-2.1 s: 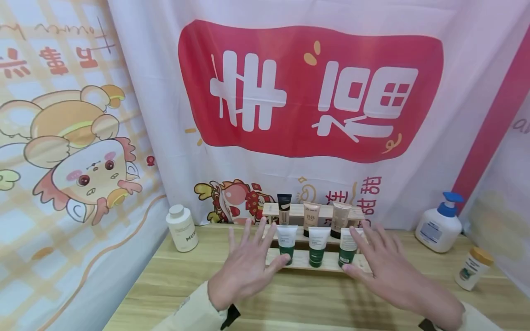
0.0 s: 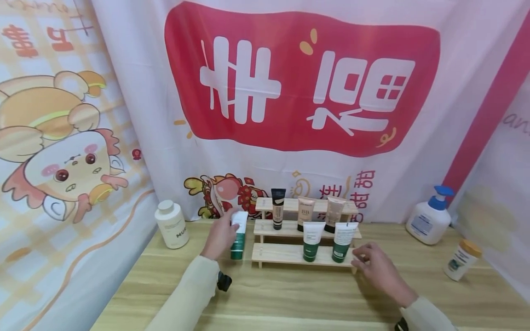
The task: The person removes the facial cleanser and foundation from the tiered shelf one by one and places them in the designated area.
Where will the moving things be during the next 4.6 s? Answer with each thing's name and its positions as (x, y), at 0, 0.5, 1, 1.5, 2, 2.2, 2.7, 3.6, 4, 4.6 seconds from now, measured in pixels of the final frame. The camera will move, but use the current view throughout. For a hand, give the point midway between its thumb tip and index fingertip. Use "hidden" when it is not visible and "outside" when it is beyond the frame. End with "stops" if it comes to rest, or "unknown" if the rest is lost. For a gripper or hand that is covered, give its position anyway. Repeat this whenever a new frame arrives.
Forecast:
white and green facial cleanser tube: (311, 241) (311, 241) (311, 241) (311, 241) (311, 241) (311, 241) (311, 241) (292, 242) (246, 229) (226, 235)
left hand: (235, 215) (239, 224) (239, 226) (238, 218) (262, 214) (286, 224) (305, 227) (287, 231) (242, 216) (221, 217)

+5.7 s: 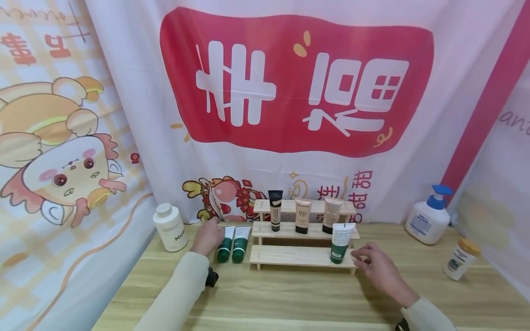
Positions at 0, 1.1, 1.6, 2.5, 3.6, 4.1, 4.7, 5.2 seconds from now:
white and green facial cleanser tube: (340, 243) (340, 243) (340, 243) (303, 244) (208, 242) stops
left hand: (218, 225) (316, 234) (333, 232) (297, 233) (203, 223) (202, 231) (244, 199) (271, 200)

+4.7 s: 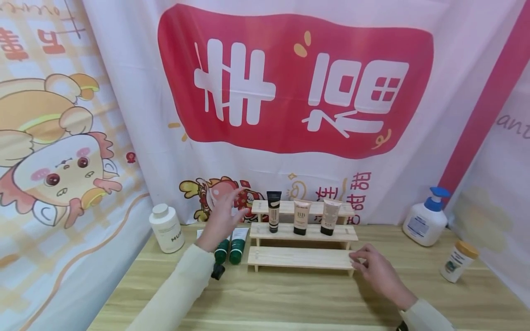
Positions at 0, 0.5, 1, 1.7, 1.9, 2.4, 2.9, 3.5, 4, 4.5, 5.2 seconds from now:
slim black and beige foundation tube: (273, 211) (273, 211) (272, 213) (238, 277) (232, 301) (227, 302) (229, 301) (233, 311) stops
peach BB cream tube with black cap: (301, 217) (301, 217) (301, 217) (301, 217) (301, 217) (301, 217) (301, 217) (301, 217) (301, 217) (296, 223) (234, 245)
left hand: (242, 200) (270, 202) (266, 201) (240, 251) (236, 271) (232, 280) (234, 276) (284, 215) (295, 209) (293, 213) (233, 228)

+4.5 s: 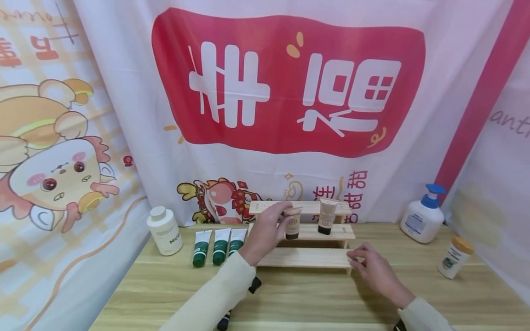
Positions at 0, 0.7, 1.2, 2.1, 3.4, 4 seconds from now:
peach BB cream tube with black cap: (292, 222) (230, 244) (204, 293) (203, 300) (210, 298) (210, 298)
left hand: (289, 213) (230, 229) (208, 267) (208, 284) (296, 218) (320, 206)

